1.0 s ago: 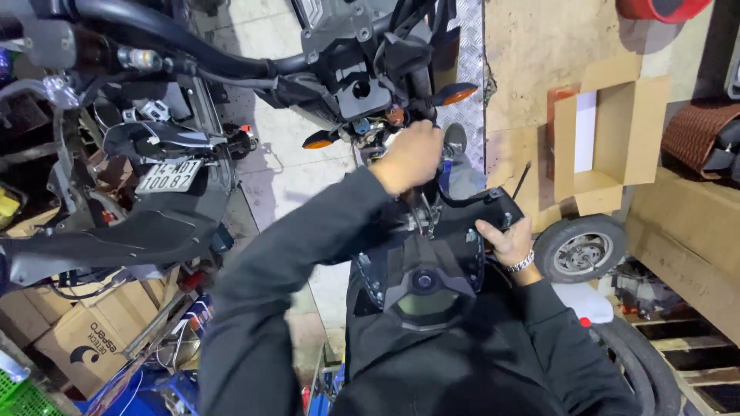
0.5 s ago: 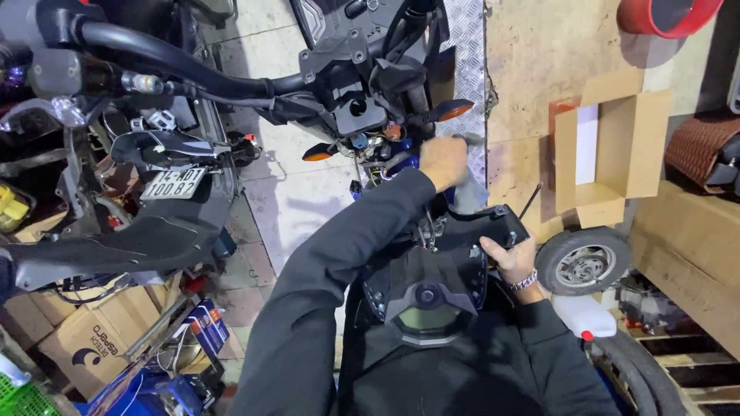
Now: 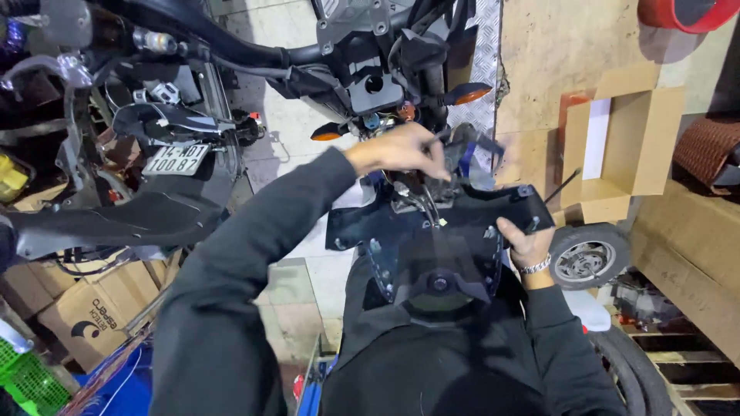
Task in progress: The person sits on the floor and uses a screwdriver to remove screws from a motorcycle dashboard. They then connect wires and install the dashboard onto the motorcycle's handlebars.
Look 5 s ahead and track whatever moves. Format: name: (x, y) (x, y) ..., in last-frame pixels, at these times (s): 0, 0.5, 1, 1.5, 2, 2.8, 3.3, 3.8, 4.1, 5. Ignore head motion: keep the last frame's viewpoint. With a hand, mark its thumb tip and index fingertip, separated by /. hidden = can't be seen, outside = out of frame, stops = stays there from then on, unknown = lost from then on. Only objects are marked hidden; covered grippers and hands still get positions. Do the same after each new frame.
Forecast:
blue and black front fairing with dashboard: (437, 254) (431, 231) (422, 198) (411, 161) (399, 135) (383, 108) (419, 88) (422, 56) (419, 51) (432, 55)
long red-handled screwdriver: (539, 215) (535, 189) (528, 149) (509, 117) (503, 79) (496, 61) (499, 92) (515, 84) (515, 80) (443, 187)
left hand: (446, 177)/(441, 172) (354, 158)/(368, 135) (345, 155)/(342, 154) (309, 104)/(308, 97) (306, 114)/(291, 105) (286, 85)/(279, 79) (344, 159)/(356, 155) (362, 153)/(385, 154) (358, 159)/(386, 175) (357, 155)/(358, 145)
right hand: (489, 210)/(505, 200) (489, 196)/(510, 194) (483, 159)/(502, 159) (476, 121)/(489, 131) (467, 75)/(479, 94) (476, 38)/(493, 16) (496, 33)/(507, 17) (527, 6)/(529, 37) (531, 4)/(525, 35) (418, 189)/(425, 187)

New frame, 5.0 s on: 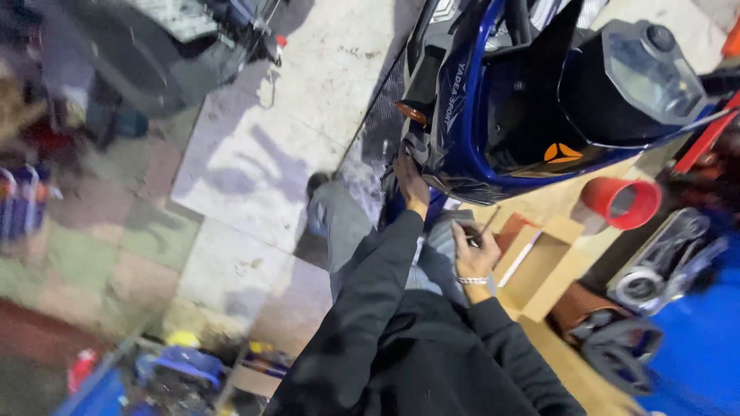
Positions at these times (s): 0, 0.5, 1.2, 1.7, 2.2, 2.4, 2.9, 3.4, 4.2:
blue and black front fairing with dashboard: (538, 121) (480, 146) (463, 152) (481, 145) (465, 151) (456, 151) (453, 142) (480, 173) (488, 167)
long red-handled screwdriver: (479, 235) (430, 204) (414, 193) (421, 194) (414, 196) (414, 199) (414, 204) (503, 190) (511, 185)
left hand: (406, 155)/(403, 146) (404, 154)/(397, 107) (404, 136)/(415, 105) (406, 134)/(419, 111) (424, 56)/outside (456, 31)/(473, 7) (436, 202)/(450, 191) (447, 208)/(449, 198) (452, 195)/(452, 207)
right hand: (452, 222)/(460, 224) (408, 179)/(454, 209) (419, 171)/(422, 202) (420, 170)/(431, 199) (407, 169)/(436, 201) (409, 169)/(424, 206) (416, 177)/(438, 206) (507, 181)/(522, 168) (499, 184)/(501, 176)

